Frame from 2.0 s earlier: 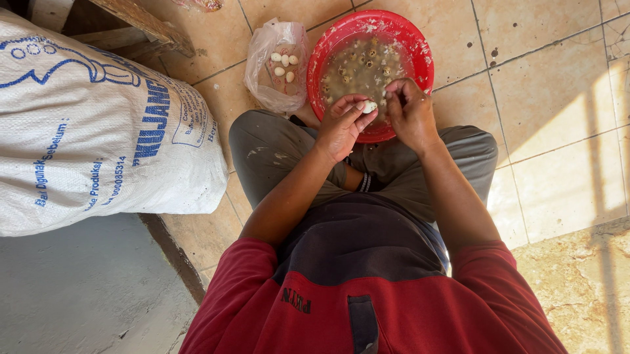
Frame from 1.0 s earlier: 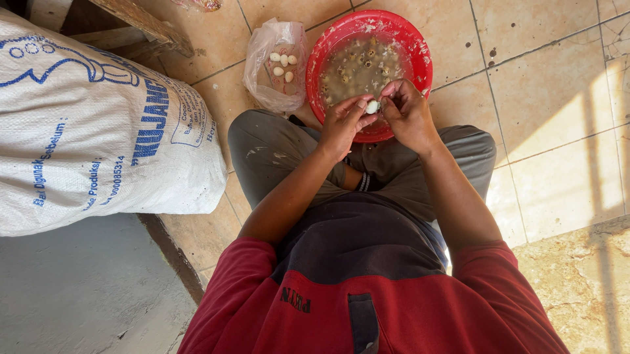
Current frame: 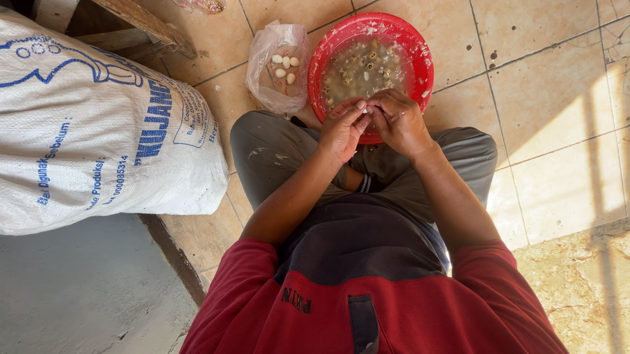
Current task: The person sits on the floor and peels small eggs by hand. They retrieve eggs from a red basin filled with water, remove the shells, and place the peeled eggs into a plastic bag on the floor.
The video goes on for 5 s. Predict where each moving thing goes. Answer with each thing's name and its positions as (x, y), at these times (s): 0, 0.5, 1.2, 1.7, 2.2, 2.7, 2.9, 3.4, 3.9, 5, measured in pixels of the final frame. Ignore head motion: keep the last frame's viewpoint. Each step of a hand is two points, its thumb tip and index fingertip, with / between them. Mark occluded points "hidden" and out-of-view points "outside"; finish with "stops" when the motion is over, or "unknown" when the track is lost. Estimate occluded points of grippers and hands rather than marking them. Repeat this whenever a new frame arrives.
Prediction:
small quail egg: (365, 107) (365, 107) (366, 103) (365, 108) (367, 108) (342, 95) (295, 76) (287, 72) stops
left hand: (358, 105)/(360, 100) (359, 106)/(360, 101) (365, 107)/(368, 98) (367, 115)/(368, 98) (371, 115)/(369, 98) (339, 97)/(347, 82) (293, 62)/(294, 61) (339, 83)/(339, 76) (344, 108)/(346, 105) (343, 108)/(346, 104)
right hand: (370, 110)/(368, 104) (373, 106)/(373, 99) (378, 106)/(378, 100) (383, 104)/(378, 100) (378, 106)/(375, 101) (398, 84)/(392, 76) (378, 120)/(381, 111) (364, 115)/(364, 105) (353, 142)/(353, 130) (352, 136)/(351, 123)

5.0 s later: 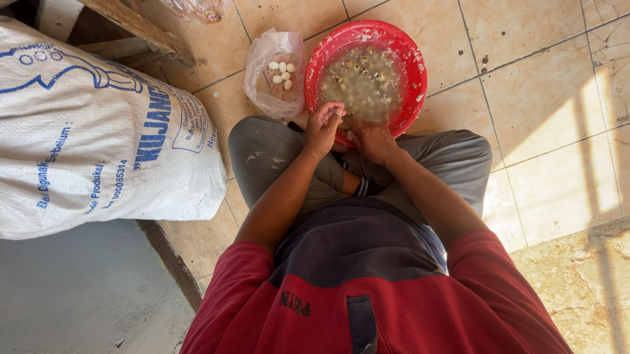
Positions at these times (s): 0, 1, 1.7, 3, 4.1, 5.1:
small quail egg: hidden hidden (376, 104) (381, 103) (363, 113) (367, 114)
left hand: (340, 110)/(344, 106) (337, 104)/(341, 102) (373, 111)/(374, 94) (361, 113)/(370, 103) (365, 118)/(360, 108) (368, 122)/(366, 108)
right hand: (350, 137)/(348, 124) (348, 136)/(342, 124) (382, 104)/(379, 97) (397, 98)/(393, 95) (372, 115)/(373, 108) (374, 115)/(373, 108)

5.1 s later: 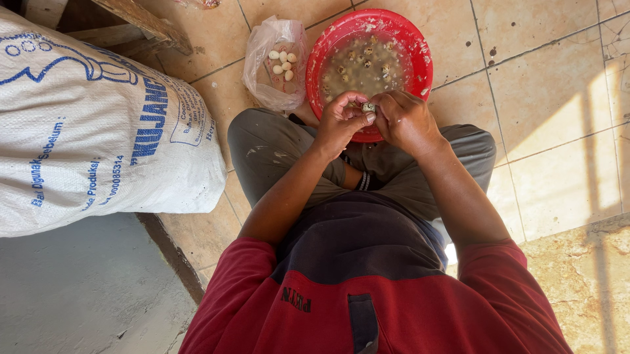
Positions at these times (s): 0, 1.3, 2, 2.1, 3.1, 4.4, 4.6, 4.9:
small quail egg: (369, 108) (368, 103) (371, 102) (367, 102) (367, 112) (363, 112) (363, 109) (356, 102)
left hand: (370, 116)/(368, 101) (370, 112)/(370, 96) (364, 109)/(366, 91) (358, 105)/(363, 92) (360, 110)/(362, 105) (356, 108)/(361, 104) (352, 106)/(359, 100) (348, 97)/(356, 90)
right hand: (377, 109)/(376, 102) (376, 103)/(375, 99) (381, 101)/(379, 96) (380, 102)/(376, 98) (376, 109)/(373, 102) (376, 99)/(378, 95) (379, 98)/(382, 93) (387, 90)/(389, 88)

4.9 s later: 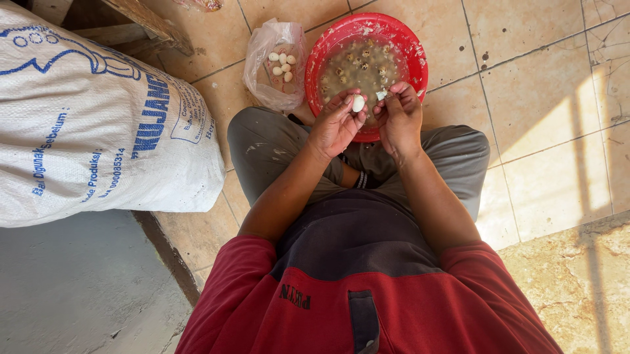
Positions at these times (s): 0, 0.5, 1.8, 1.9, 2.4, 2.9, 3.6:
small quail egg: (357, 102) (360, 96) (372, 109) (367, 113) (359, 105) (366, 108) (355, 105)
left hand: (350, 97)/(357, 90) (350, 97)/(356, 87) (371, 121)/(368, 99) (373, 122)/(372, 105) (359, 104)/(357, 100) (363, 107)/(363, 103) (350, 102)/(360, 94)
right hand: (388, 91)/(390, 89) (368, 104)/(370, 99) (385, 108)/(384, 100) (380, 111)/(380, 101) (367, 111)/(369, 103) (375, 105)/(377, 101) (391, 97)/(392, 91)

